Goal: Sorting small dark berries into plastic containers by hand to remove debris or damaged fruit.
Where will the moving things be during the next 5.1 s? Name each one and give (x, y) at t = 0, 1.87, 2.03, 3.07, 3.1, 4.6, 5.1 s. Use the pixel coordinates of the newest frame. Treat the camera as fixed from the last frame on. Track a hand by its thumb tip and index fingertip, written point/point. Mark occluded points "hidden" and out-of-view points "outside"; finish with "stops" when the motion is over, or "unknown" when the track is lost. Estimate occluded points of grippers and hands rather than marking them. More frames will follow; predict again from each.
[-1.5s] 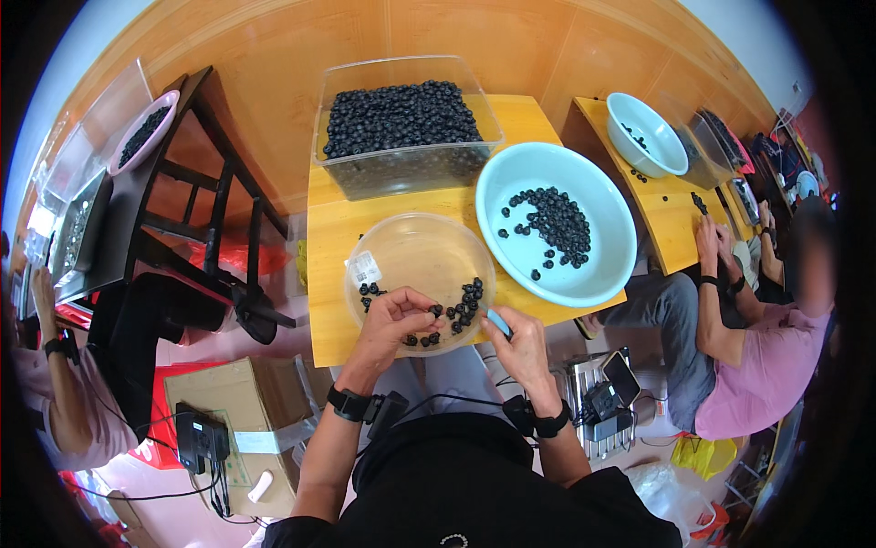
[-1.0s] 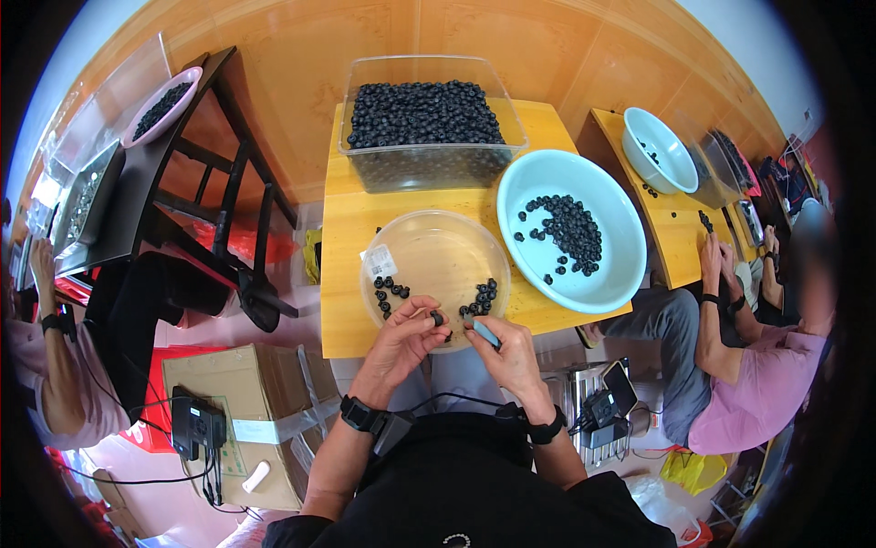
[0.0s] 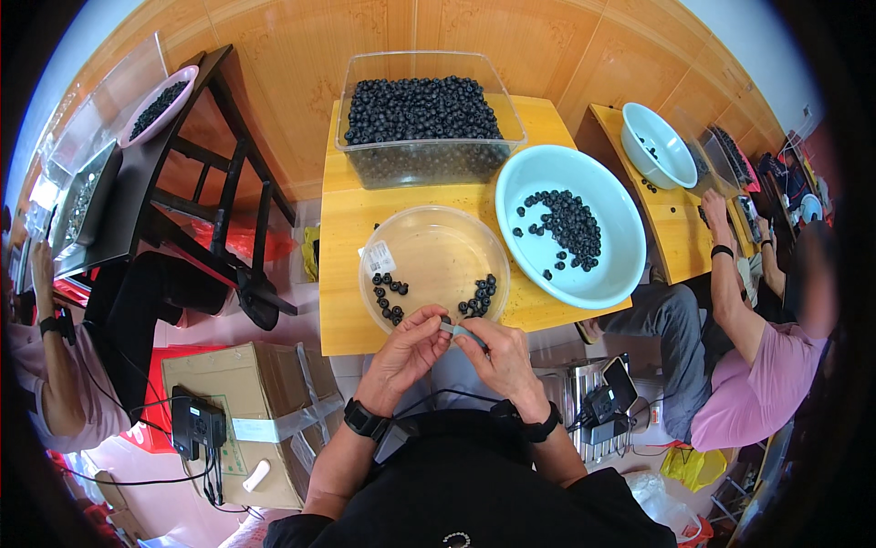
small blue-handled knife: (465, 334) (546, 277) (559, 290) (463, 340) (463, 340) (456, 340) (480, 333)
left hand: (433, 318)/(442, 311) (424, 320)/(427, 307) (430, 324)/(431, 312) (427, 321)/(432, 312) (426, 321)/(432, 312) (421, 324)/(429, 316) (422, 338)/(428, 329)
right hand: (458, 339)/(463, 327) (526, 296)/(539, 264) (541, 289)/(557, 261) (458, 344)/(463, 336) (456, 346)/(461, 337) (450, 345)/(455, 338) (466, 339)/(469, 324)

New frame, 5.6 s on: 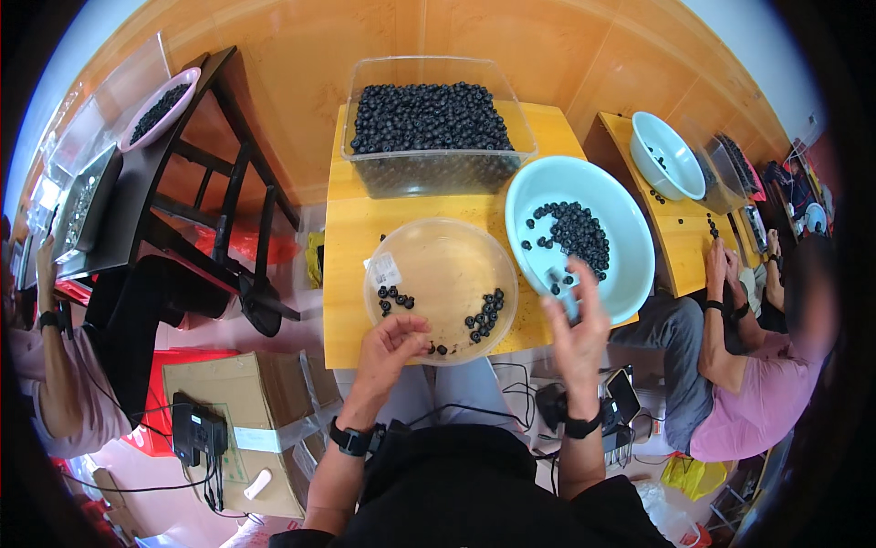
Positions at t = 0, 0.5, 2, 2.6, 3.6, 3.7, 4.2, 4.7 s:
small blue-handled knife: (564, 299) (523, 334) (474, 361) (462, 354) (483, 347) (484, 349) (593, 286) (523, 332)
small dark berry: hidden (445, 347) (454, 347) (444, 348) (450, 366) (451, 367) hidden hidden
left hand: (424, 339)/(423, 321) (441, 349)/(449, 336) (443, 347)/(450, 334) (432, 347)/(435, 342) (441, 362)/(438, 353) (443, 365)/(439, 356) (429, 334)/(430, 321) (443, 349)/(443, 340)
right hand: (550, 298)/(569, 263) (509, 334)/(514, 312) (464, 365)/(468, 353) (457, 361)/(459, 349) (450, 365)/(455, 355) (451, 366)/(455, 354) (568, 282)/(581, 260) (509, 329)/(512, 317)

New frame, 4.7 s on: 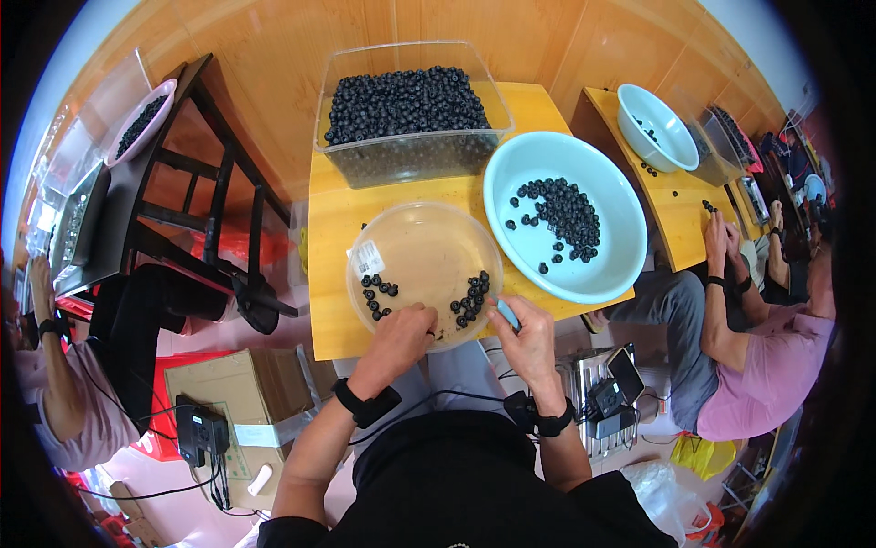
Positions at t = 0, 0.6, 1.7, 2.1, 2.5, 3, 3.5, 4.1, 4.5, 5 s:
small blue-handled knife: (508, 314) (470, 332) (468, 321) (457, 328) (463, 343) (527, 301) (484, 324) (440, 341) (437, 338) (453, 332)
small dark berry: (426, 330) (427, 324) (416, 336) (427, 342) (436, 351) hidden hidden hidden hidden hidden
small dark berry: hidden hidden hidden hidden hidden hidden (418, 311) (421, 328) (417, 331) (415, 339)
left hand: (429, 335)/(429, 327) (419, 326)/(422, 314) (407, 338)/(408, 327) (418, 339)/(417, 328) (425, 349)/(424, 339) (398, 291)/(395, 288) (418, 311)/(420, 298) (409, 328)/(417, 316) (405, 328)/(412, 319) (400, 337)/(404, 329)
right hand: (493, 311)/(496, 299) (462, 334)/(465, 326) (460, 326)/(462, 315) (427, 350)/(430, 335) (438, 361)/(437, 350) (508, 303)/(516, 277) (469, 326)/(472, 312) (435, 349)/(439, 337) (432, 347)/(438, 335) (445, 335)/(446, 326)

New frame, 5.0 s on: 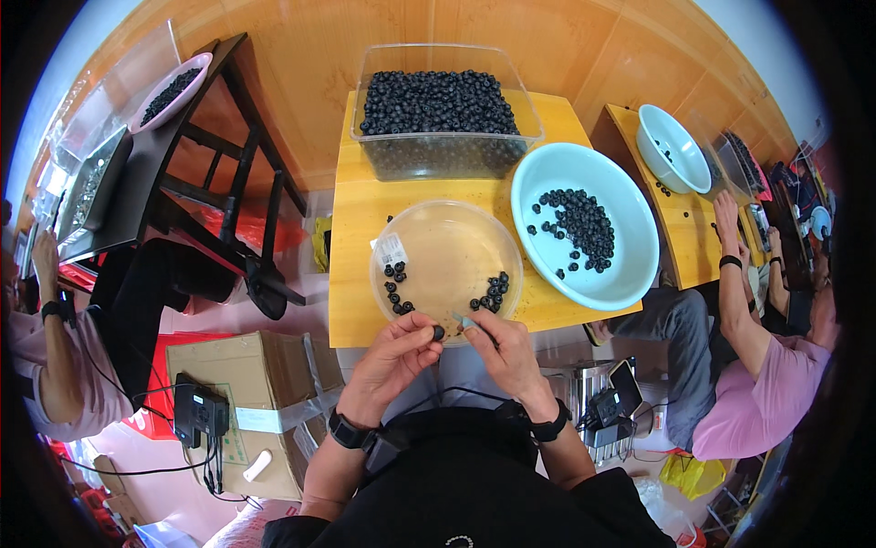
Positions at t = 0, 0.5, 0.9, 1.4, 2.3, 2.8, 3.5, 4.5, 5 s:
small blue-handled knife: (475, 327) (478, 339) (532, 302) (539, 303) (486, 327) (465, 336) (465, 334) (465, 335) (486, 333)
small dark berry: (438, 332) (449, 359) (501, 300) hidden hidden hidden hidden hidden hidden
small dark berry: hidden hidden hidden hidden (440, 317) (446, 320) (447, 323) (446, 324) (454, 334)
left hand: (424, 329)/(428, 321) (438, 353)/(441, 341) (428, 313)/(426, 303) (398, 276)/(402, 272) (430, 313)/(441, 302) (435, 315)/(446, 307) (434, 318)/(440, 314) (432, 320)/(440, 312) (440, 330)/(445, 318)
right hand: (468, 329)/(469, 322) (451, 355)/(454, 346) (500, 313)/(506, 299) (517, 303)/(527, 284) (473, 328)/(472, 320) (456, 342)/(460, 328) (458, 342)/(463, 330) (458, 346)/(464, 331) (467, 337)/(471, 321)

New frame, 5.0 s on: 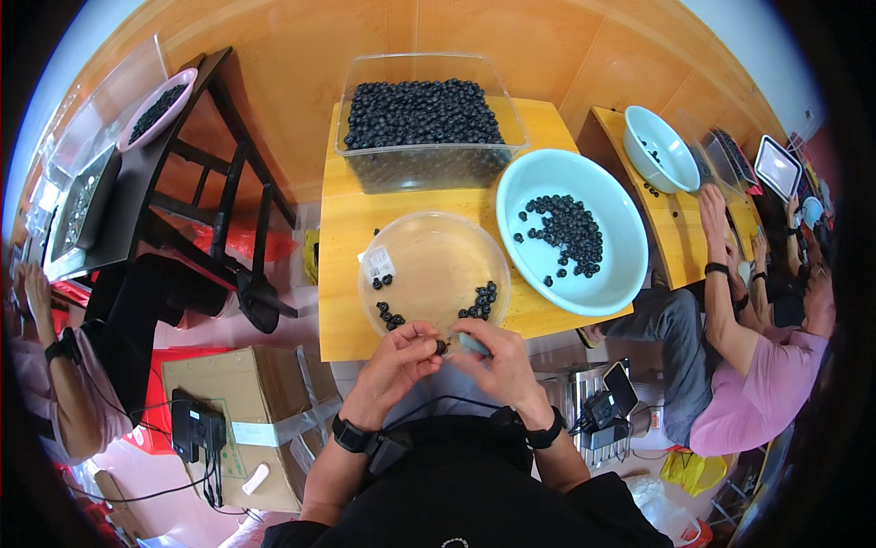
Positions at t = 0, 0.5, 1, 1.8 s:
small blue-handled knife: (472, 344) (570, 278) (494, 320) (453, 341)
left hand: (427, 343)/(431, 331) (376, 293)/(375, 286) (388, 280)/(389, 278) (421, 325)/(432, 316)
right hand: (453, 349)/(457, 333) (550, 280)/(568, 245) (481, 323)/(486, 298) (446, 350)/(450, 338)

